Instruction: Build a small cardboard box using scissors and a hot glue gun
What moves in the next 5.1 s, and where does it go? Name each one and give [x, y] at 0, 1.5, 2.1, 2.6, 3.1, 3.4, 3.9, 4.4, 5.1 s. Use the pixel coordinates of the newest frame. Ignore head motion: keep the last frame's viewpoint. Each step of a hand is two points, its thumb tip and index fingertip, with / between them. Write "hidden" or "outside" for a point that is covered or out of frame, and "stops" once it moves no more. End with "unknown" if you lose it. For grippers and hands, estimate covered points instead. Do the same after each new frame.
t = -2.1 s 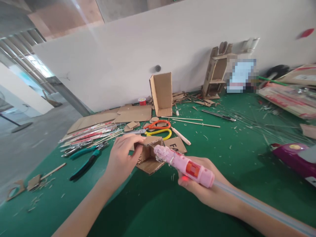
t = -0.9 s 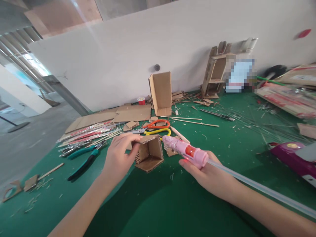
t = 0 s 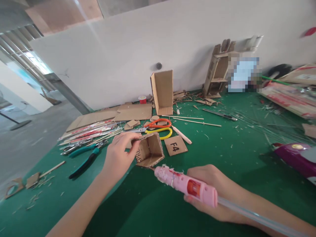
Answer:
pink hot glue gun: [188, 186] hidden [194, 152] [193, 151] [193, 154] [193, 157] [193, 164] [193, 167] [193, 163]

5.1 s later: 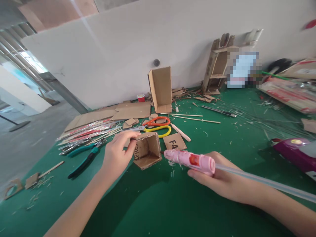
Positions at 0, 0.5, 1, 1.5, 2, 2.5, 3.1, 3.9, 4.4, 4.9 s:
small open cardboard box: [147, 151] [147, 151] [148, 152] [148, 152] [147, 151] [146, 146] [146, 146] [148, 148] [149, 151] [163, 156]
pink hot glue gun: [191, 161] [191, 166] [192, 149] [191, 152] [191, 164] [203, 115] [194, 115] stops
cardboard square marked F4: [175, 142] [175, 142] [175, 142] [175, 142] [175, 142] [175, 142] [175, 142] [179, 148] [180, 118] [169, 147]
left hand: [134, 139]/[138, 137] [134, 139]/[138, 137] [133, 140]/[140, 138] [133, 140]/[139, 138] [133, 139]/[138, 137] [132, 138]/[134, 135] [130, 138]/[132, 136] [135, 147]/[131, 145] [135, 163]/[137, 143] [155, 171]/[153, 140]
right hand: [191, 171]/[207, 180] [193, 178]/[210, 184] [186, 158]/[198, 168] [187, 162]/[199, 172] [194, 175]/[202, 179] [197, 124]/[202, 131] [194, 124]/[202, 125] [184, 156]/[181, 144] [186, 124]/[172, 112] [179, 163]/[170, 138]

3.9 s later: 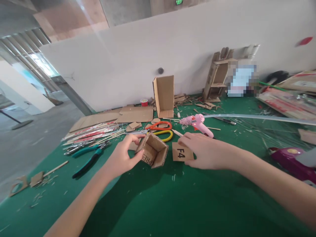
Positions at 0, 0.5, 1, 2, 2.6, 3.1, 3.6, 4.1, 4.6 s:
small open cardboard box: [153, 151] [154, 154] [167, 159] [169, 163] [168, 164] [168, 164] [168, 168] [167, 172] [166, 175]
cardboard square marked F4: [182, 152] [187, 127] [176, 150] [171, 158] [170, 159] [170, 159] [171, 157] [164, 166] [160, 166]
left hand: [142, 150]/[139, 147] [141, 164]/[144, 145] [159, 173]/[158, 144] [160, 175]/[154, 140] [161, 175]/[162, 148] [160, 175]/[160, 148] [156, 172]/[153, 136] [154, 163]/[152, 136] [152, 162]/[152, 137]
right hand: [186, 159]/[183, 149] [190, 131]/[177, 119] [182, 165]/[174, 143] [175, 170]/[168, 153] [176, 169]/[166, 154] [179, 169]/[166, 154] [183, 164]/[165, 147] [176, 174]/[162, 160] [170, 178]/[163, 162]

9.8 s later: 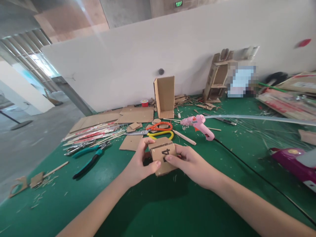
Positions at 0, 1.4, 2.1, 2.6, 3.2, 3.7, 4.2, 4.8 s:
small open cardboard box: [164, 157] [164, 157] [166, 160] [165, 158] [165, 158] [164, 160] [156, 152] [147, 144]
cardboard square marked F4: [165, 159] [166, 155] [167, 158] [167, 157] [167, 157] [166, 159] [158, 149] [148, 142]
left hand: [160, 161]/[154, 144] [151, 155]/[157, 139] [156, 168]/[159, 140] [160, 184]/[153, 135] [163, 175]/[159, 141] [167, 176]/[157, 143] [160, 167]/[150, 136] [152, 157]/[140, 130]
right hand: [165, 156]/[161, 156] [168, 150]/[162, 151] [167, 154]/[165, 157] [167, 152]/[162, 153] [168, 152]/[160, 152] [166, 154]/[159, 153] [177, 137]/[168, 146] [168, 137]/[163, 131]

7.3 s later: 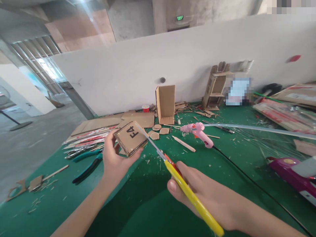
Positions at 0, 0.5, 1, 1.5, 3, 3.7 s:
small open cardboard box: [131, 140] [131, 140] [133, 142] [135, 144] [139, 148] [127, 141]
cardboard square marked F4: [131, 136] [132, 137] [134, 139] [136, 141] [139, 145] [118, 133]
scissors with yellow and orange handles: [171, 169] [171, 169] [170, 171] [172, 171] [174, 175] [183, 155]
left hand: [141, 148]/[121, 130] [141, 148]/[123, 131] [143, 152]/[124, 132] [144, 154]/[126, 132] [148, 159]/[128, 133] [120, 149]/[119, 128]
right hand: [165, 178]/[180, 190] [163, 177]/[179, 191] [164, 176]/[178, 193] [166, 177]/[179, 194] [166, 182]/[178, 194] [186, 163]/[195, 167]

